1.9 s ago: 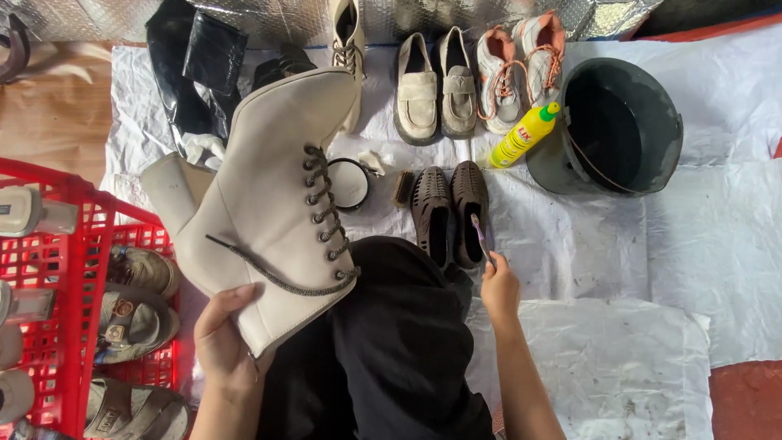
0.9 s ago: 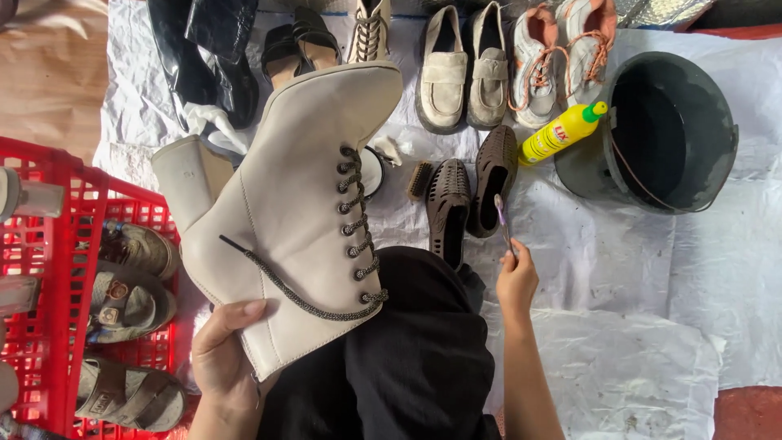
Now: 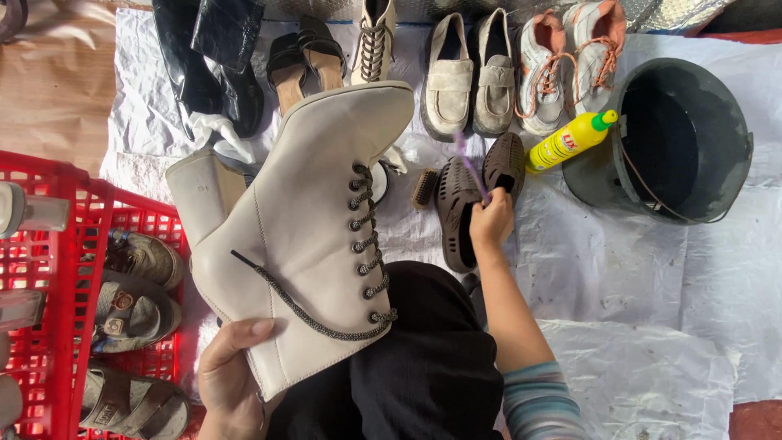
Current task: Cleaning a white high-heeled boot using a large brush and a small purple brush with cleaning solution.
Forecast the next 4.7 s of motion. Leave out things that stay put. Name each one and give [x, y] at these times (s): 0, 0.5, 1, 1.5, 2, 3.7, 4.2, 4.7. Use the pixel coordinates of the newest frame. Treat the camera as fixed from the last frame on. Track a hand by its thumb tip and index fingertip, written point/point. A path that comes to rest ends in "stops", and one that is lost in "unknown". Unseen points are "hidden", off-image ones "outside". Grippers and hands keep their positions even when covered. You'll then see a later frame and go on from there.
white high-heeled lace-up boot: [303, 238] [306, 246] [308, 248] [306, 245] [309, 242] hidden hidden [158, 273]
small purple toothbrush: [473, 171] [474, 156] [490, 129] [470, 122] [543, 109] [519, 182] [529, 174] [517, 173]
brown perforated clog: [458, 210] [460, 195] [468, 161] [465, 157] [468, 135] stops
brown perforated clog: [503, 174] [506, 170] [513, 125] [509, 118] [513, 128] stops
left hand: [266, 331]/[268, 323] [262, 341]/[263, 331] [273, 363]/[263, 338] [271, 363]/[262, 337] [273, 349]/[266, 334] unknown
right hand: [482, 205]/[488, 199] [485, 188]/[488, 183] [500, 163]/[503, 163] [491, 152]/[494, 147] [511, 146]/[525, 160] [504, 192]/[510, 175] [531, 206]/[537, 198] [507, 185]/[519, 172]

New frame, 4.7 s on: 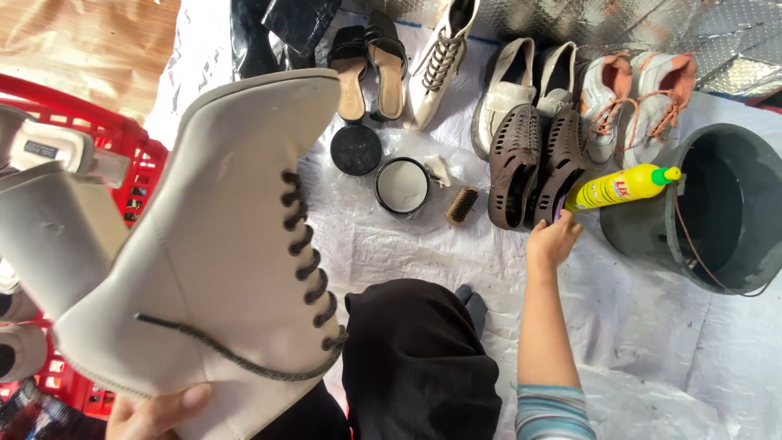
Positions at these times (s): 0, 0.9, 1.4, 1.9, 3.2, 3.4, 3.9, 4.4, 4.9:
white high-heeled lace-up boot: [208, 263] hidden hidden [268, 264] outside outside outside [414, 335] [435, 313]
wooden shoe brush: [462, 205] [459, 206] [473, 206] [419, 191] outside outside outside [636, 281] [612, 243]
right hand: [546, 224]/[561, 214] [453, 214]/[470, 212] [461, 208]/[472, 208] [415, 195]/[427, 188] outside outside outside [604, 273]/[687, 226] [583, 240]/[649, 203]

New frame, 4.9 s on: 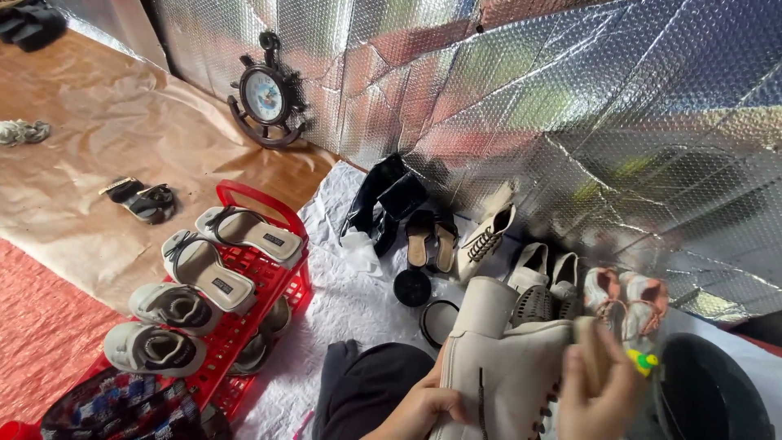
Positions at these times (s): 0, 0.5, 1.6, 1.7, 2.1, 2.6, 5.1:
white high-heeled lace-up boot: [501, 367] [496, 384] [494, 388] [489, 387] [486, 387] [490, 389] [497, 416]
wooden shoe brush: [591, 352] [573, 359] [585, 379] [608, 389] [567, 392] [598, 384] [490, 393]
left hand: [459, 416]/[481, 338] [466, 419]/[479, 344] [452, 420]/[463, 386] [449, 424]/[460, 386] [445, 425]/[457, 391] [446, 428]/[457, 392] [433, 333]/[432, 309]
right hand: [577, 350]/[607, 336] [558, 359]/[591, 343] [579, 388]/[601, 362] [591, 390]/[606, 370] [559, 398]/[574, 366] [580, 389]/[597, 356] [474, 394]/[507, 376]

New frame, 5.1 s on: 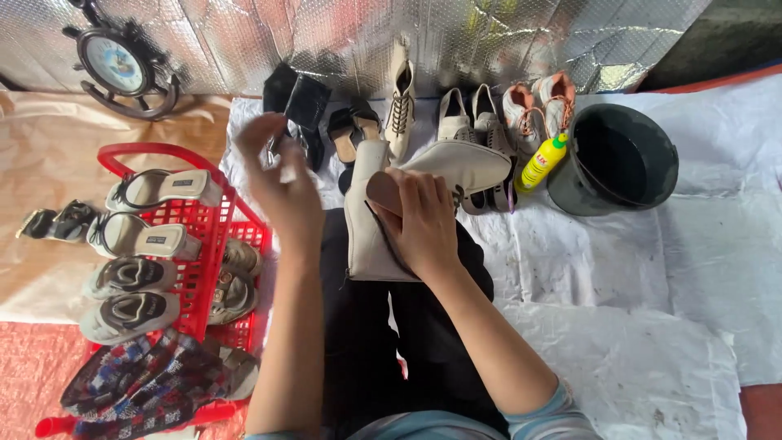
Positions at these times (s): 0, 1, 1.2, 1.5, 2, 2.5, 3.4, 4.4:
white high-heeled lace-up boot: [397, 208] [406, 209] [410, 209] [402, 212] [409, 215] [400, 199] [324, 140] [303, 137]
wooden shoe brush: [385, 193] [418, 201] [510, 145] [430, 192] [476, 157] [568, 163] hidden hidden
left hand: [292, 154]/[279, 133] [403, 162]/[366, 136] [394, 159]/[360, 134] [391, 162]/[360, 134] [391, 163]/[361, 134] [366, 157]/[331, 130] [265, 147]/[294, 147] [247, 139]/[273, 144]
right hand: [375, 202]/[390, 173] [414, 207]/[420, 179] [482, 149]/[492, 131] [419, 204]/[426, 187] [454, 168]/[465, 157] [554, 153]/[563, 148] [452, 220]/[457, 211] [405, 206]/[404, 194]

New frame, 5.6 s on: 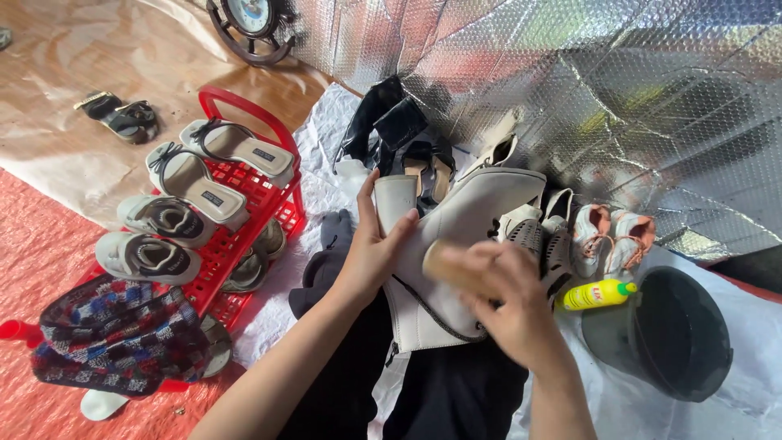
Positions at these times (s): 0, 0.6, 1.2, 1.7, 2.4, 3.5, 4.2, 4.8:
white high-heeled lace-up boot: [446, 251] [446, 257] [493, 279] [528, 303] [464, 205] [368, 166] [400, 155] [428, 191]
wooden shoe brush: [458, 269] [563, 224] [568, 257] [587, 265] [578, 246] [448, 264] [491, 297] [576, 248]
left hand: [413, 211]/[377, 172] [417, 211]/[381, 171] [464, 260]/[426, 185] [481, 324]/[506, 245] [472, 267]/[461, 213] [359, 174]/[367, 170] [389, 187]/[410, 176] [400, 202]/[426, 199]
right hand: [467, 286]/[464, 248] [540, 231]/[560, 207] [571, 251]/[582, 239] [600, 248]/[579, 232] [614, 244]/[571, 230] [443, 269]/[452, 262] [497, 287]/[481, 294] [588, 256]/[591, 237]

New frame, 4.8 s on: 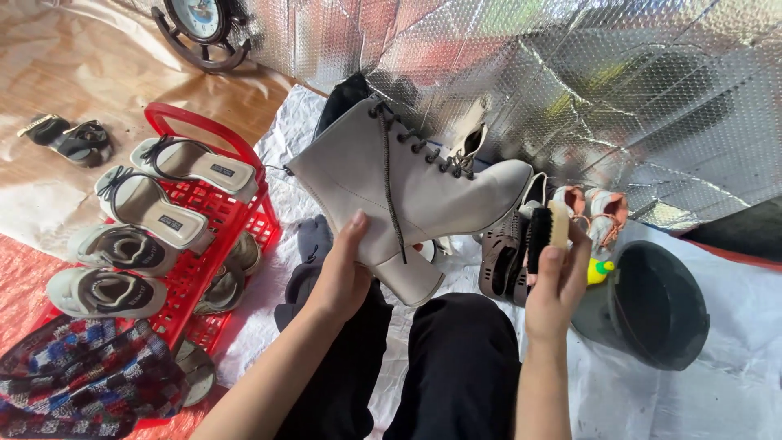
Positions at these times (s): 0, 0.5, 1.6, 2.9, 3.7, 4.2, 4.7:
white high-heeled lace-up boot: [391, 196] [400, 205] [437, 238] [384, 191] [389, 191] [444, 214] [430, 201]
wooden shoe brush: [547, 238] [529, 236] [549, 186] [387, 214] [386, 215] [471, 169] [459, 179]
left hand: [362, 211]/[392, 204] [374, 223]/[389, 197] [423, 244]/[436, 253] [403, 261]/[380, 213] [407, 244]/[389, 203] [449, 235]/[437, 209] [427, 228]/[414, 197]
right hand: [559, 247]/[561, 226] [510, 249]/[537, 215] [575, 186]/[526, 164] [389, 233]/[393, 174] [397, 230]/[388, 209] [461, 181]/[463, 153] [452, 179]/[454, 167]

